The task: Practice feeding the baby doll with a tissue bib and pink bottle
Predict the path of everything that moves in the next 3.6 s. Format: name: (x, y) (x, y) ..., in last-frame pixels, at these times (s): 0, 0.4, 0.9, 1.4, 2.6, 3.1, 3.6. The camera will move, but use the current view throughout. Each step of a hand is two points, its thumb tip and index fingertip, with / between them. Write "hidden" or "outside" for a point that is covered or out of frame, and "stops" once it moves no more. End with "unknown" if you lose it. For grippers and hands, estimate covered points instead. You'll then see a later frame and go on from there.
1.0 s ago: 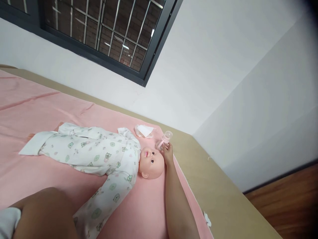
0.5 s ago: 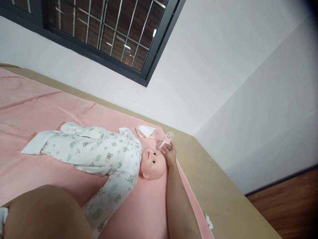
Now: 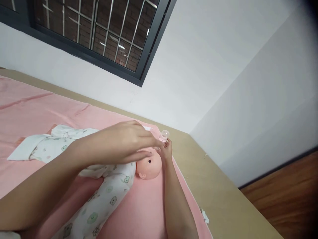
pink baby bottle: (163, 139) (164, 131) (146, 122) (140, 125) (102, 117) (99, 120) (98, 120)
clear bottle cap: (165, 134) (169, 125) (152, 113) (149, 123) hidden hidden hidden
left hand: (152, 152)/(165, 152) (140, 129)/(145, 125) (146, 133)/(147, 115) (138, 133)/(147, 121) (98, 122)/(102, 113) (94, 125)/(98, 115) (94, 124)/(97, 114)
right hand: (159, 143)/(166, 138) (160, 135)/(169, 129) (140, 132)/(153, 115) (143, 134)/(154, 114) (159, 144)/(163, 140) (161, 142)/(164, 141) (161, 142)/(163, 141)

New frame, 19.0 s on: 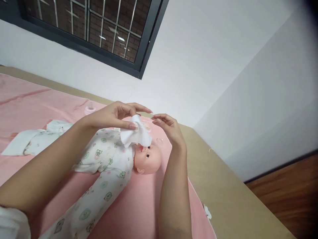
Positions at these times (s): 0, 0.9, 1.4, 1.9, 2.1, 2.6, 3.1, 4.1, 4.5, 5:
white tissue: (136, 133) (131, 154) (130, 153) (131, 151) (132, 150) (133, 148) (133, 152) (131, 151) stops
left hand: (140, 127)/(130, 127) (139, 149)/(140, 150) (138, 146)/(140, 148) (137, 144)/(142, 145) (138, 142)/(143, 144) (139, 140)/(143, 141) (140, 146)/(144, 147) (138, 144)/(142, 145) (137, 149)/(141, 150) (137, 146)/(137, 147)
right hand: (156, 120)/(154, 117) (150, 136)/(149, 134) stops

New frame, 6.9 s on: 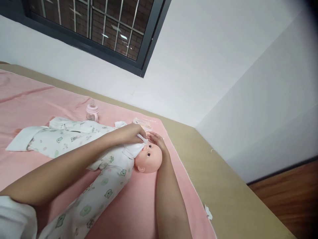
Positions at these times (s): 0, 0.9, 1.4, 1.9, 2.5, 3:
white tissue: (135, 147) (141, 128) (156, 134) (148, 114) (145, 122) (145, 122)
left hand: (141, 141)/(145, 142) (143, 136)/(145, 122) (111, 98)/(108, 94) (97, 108)/(88, 93) (94, 114)/(93, 107) (94, 116)/(94, 109)
right hand: (151, 135)/(150, 133) (147, 122)/(142, 121) (163, 132)/(157, 126) (152, 121)/(152, 112) (153, 128)/(155, 119) (160, 139)/(169, 135)

